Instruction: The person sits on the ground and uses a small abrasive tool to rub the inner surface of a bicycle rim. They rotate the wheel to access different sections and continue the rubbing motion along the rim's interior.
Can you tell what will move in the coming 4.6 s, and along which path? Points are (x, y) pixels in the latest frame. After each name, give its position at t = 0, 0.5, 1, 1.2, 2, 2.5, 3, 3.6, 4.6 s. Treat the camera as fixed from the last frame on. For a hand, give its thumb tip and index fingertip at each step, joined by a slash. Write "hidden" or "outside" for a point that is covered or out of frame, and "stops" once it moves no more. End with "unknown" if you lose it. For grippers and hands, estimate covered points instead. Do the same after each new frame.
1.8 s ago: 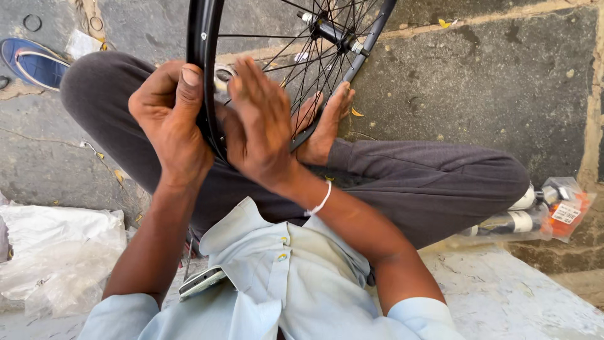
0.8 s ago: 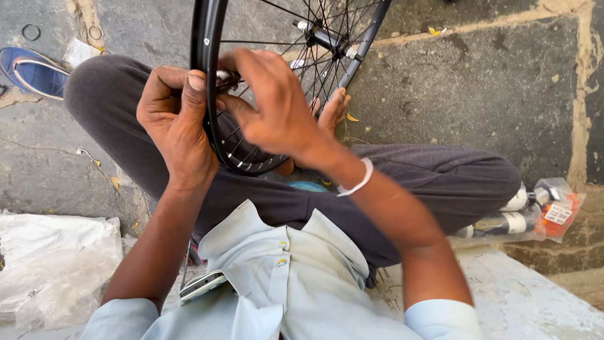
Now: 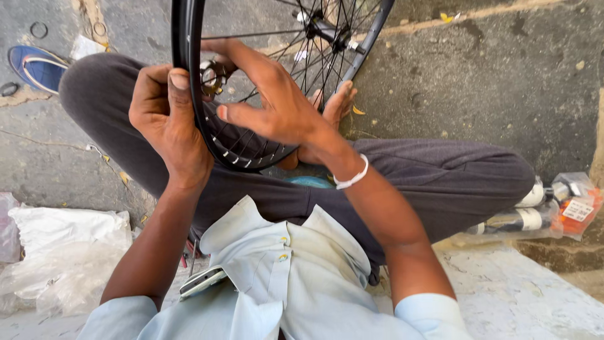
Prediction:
black spoked bicycle wheel: (323, 30) (321, 38) (321, 33) (318, 29) (321, 39) (319, 48) (319, 37) (319, 34) (331, 34)
round metal spoke wrench: (212, 76) (224, 83) (219, 74) (220, 72) (224, 81) (234, 78) (218, 89) (221, 72) (232, 77)
left hand: (175, 73)/(187, 81) (192, 84)/(209, 85) (184, 81)/(206, 70) (188, 74)/(205, 84) (192, 78)/(204, 87) (172, 41)/(190, 79) (184, 72)/(199, 85) (187, 72)/(196, 71) (201, 70)/(219, 81)
right hand: (229, 115)/(208, 49) (228, 107)/(230, 79) (213, 97)/(213, 72) (227, 98)/(215, 59) (222, 111)/(210, 63) (234, 98)/(242, 79) (222, 111)/(205, 70) (244, 118)/(236, 56) (240, 85)/(237, 72)

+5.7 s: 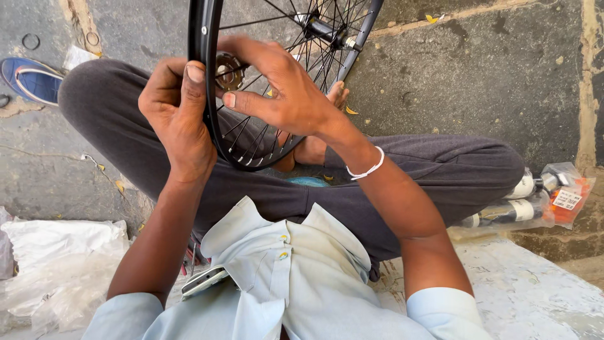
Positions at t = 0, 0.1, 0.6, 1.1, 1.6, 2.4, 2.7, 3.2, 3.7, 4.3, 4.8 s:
black spoked bicycle wheel: (322, 30) (320, 30) (330, 26) (327, 31) (326, 29) (320, 16) (319, 24) (320, 25) (305, 30) (301, 22) (307, 35)
round metal spoke wrench: (227, 72) (225, 71) (240, 71) (255, 67) (230, 72) (215, 55) (209, 65) (214, 69) (218, 74) (229, 77) (235, 75)
left hand: (193, 68)/(208, 76) (192, 66)/(206, 79) (209, 72)/(212, 58) (201, 75)/(210, 65) (200, 77)/(210, 79) (171, 57)/(189, 78) (174, 68)/(187, 75) (186, 68)/(197, 74) (177, 72)/(191, 72) (184, 70)/(203, 93) (185, 54)/(209, 70)
right hand: (229, 103)/(217, 48) (224, 102)/(215, 54) (243, 72)/(245, 66) (241, 86)/(254, 54) (222, 104)/(221, 53) (219, 75)/(214, 31) (208, 89)/(194, 37) (218, 71)/(224, 53) (220, 69)/(224, 64) (233, 93)/(222, 58) (231, 97)/(236, 73)

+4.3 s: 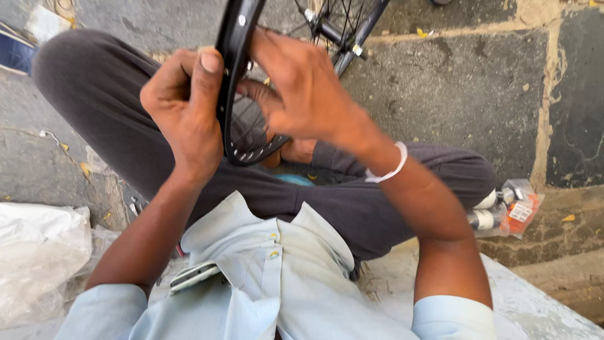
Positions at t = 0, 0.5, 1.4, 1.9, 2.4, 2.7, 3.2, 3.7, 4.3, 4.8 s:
black spoked bicycle wheel: (328, 32) (334, 45) (340, 40) (335, 41) (329, 41) (336, 39) (332, 38) (339, 34) (339, 39) (329, 37)
round metal spoke wrench: (249, 74) (256, 72) (286, 86) (240, 79) (237, 75) (260, 76) (246, 68) (235, 81) (236, 75) (261, 55)
left hand: (210, 62)/(222, 86) (218, 47)/(233, 65) (215, 65)/(231, 80) (213, 69)/(220, 76) (211, 66)/(219, 84) (213, 75)/(218, 70) (202, 77)/(211, 95) (210, 73)/(206, 68) (212, 76)/(218, 75) (191, 13)/(213, 53)
right hand: (249, 90)/(245, 54) (247, 93)/(257, 71) (280, 100)/(298, 75) (237, 80)/(241, 63) (243, 101)/(239, 62) (260, 80)/(273, 59) (240, 78)/(248, 56) (241, 82)/(238, 65) (235, 99)/(234, 61) (258, 76)/(271, 59)

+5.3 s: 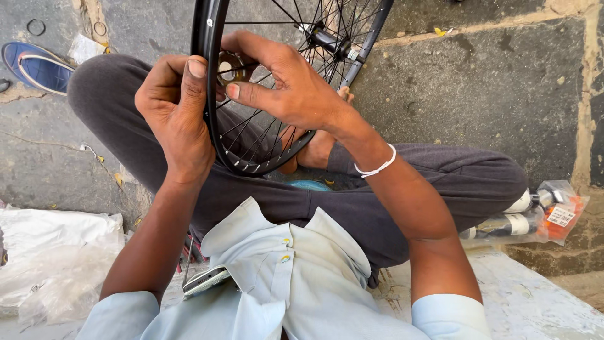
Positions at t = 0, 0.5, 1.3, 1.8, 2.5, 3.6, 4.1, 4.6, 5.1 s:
black spoked bicycle wheel: (325, 41) (332, 48) (329, 35) (326, 30) (316, 30) (322, 29) (325, 22) (333, 23) (318, 43)
round metal spoke wrench: (232, 69) (241, 80) (221, 75) (227, 74) (237, 80) (228, 88) (243, 55) (234, 74) (265, 58)
left hand: (197, 65)/(208, 70) (202, 62)/(222, 68) (193, 79)/(202, 79) (194, 68)/(209, 75) (195, 73)/(206, 82) (203, 81)/(218, 91) (192, 67)/(212, 91) (209, 72)/(218, 78) (191, 63)/(206, 103)
right hand: (228, 96)/(214, 52) (231, 108)/(244, 85) (222, 86)/(227, 65) (232, 85)/(230, 54) (234, 87)/(229, 65) (238, 93)/(237, 77) (241, 77)/(242, 43) (243, 73)/(242, 57) (257, 66)/(263, 39)

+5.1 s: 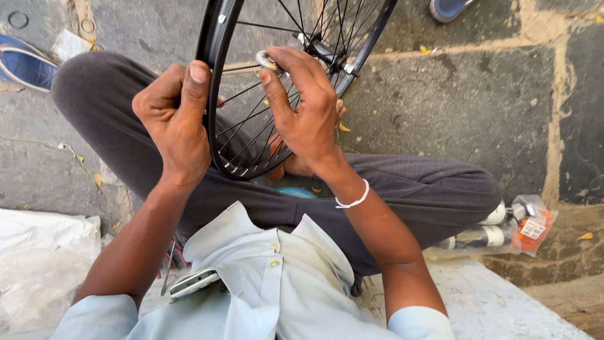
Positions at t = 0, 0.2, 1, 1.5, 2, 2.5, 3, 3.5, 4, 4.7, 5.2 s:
black spoked bicycle wheel: (323, 53) (321, 47) (331, 56) (335, 54) (335, 52) (334, 54) (331, 42) (334, 37) (337, 47) (341, 52) (333, 53)
round metal spoke wrench: (270, 63) (233, 72) (245, 83) (236, 68) (235, 71) (240, 74) (252, 89) (240, 83) (249, 76) (250, 86) (247, 75)
left hand: (198, 65)/(208, 104) (199, 73)/(211, 88) (215, 73)/(228, 91) (199, 71)/(202, 81) (203, 67)/(208, 69) (206, 55)/(221, 62) (215, 84)/(221, 114) (212, 79)/(223, 85) (208, 74)/(212, 92) (209, 61)/(218, 81) (211, 68)/(218, 83)
right hand: (262, 71)/(269, 45) (247, 105)/(233, 60) (232, 109)/(249, 81) (240, 96)/(247, 50) (227, 94)/(219, 44) (229, 100)/(242, 77) (253, 110)/(258, 74) (236, 105)/(246, 81) (247, 93)/(250, 60) (243, 100)/(254, 80) (252, 106)/(240, 64)

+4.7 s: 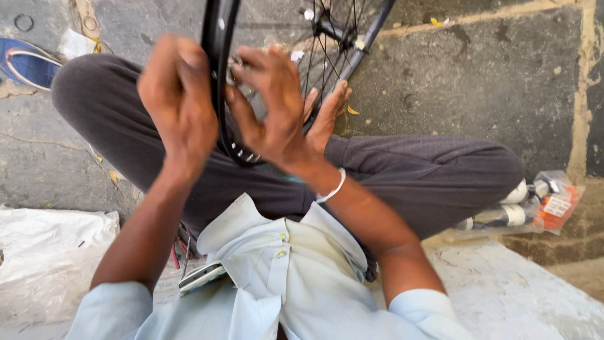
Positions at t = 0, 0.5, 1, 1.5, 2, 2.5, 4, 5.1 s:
round metal spoke wrench: (236, 72) (231, 60) (239, 56) (239, 60) (225, 51) (225, 59) (237, 83) (229, 70)
left hand: (190, 46)/(203, 69) (191, 53)/(202, 70) (197, 51)/(209, 66) (200, 41)/(214, 62) (188, 51)/(195, 61) (195, 59)/(200, 63) (206, 62)/(217, 79) (198, 67)/(205, 77)
right hand: (231, 87)/(239, 64) (239, 92)/(223, 48) (229, 85)/(208, 41) (230, 80)/(240, 56) (235, 91)/(233, 33) (222, 86)/(219, 44) (231, 104)/(237, 81) (229, 100)/(213, 60)

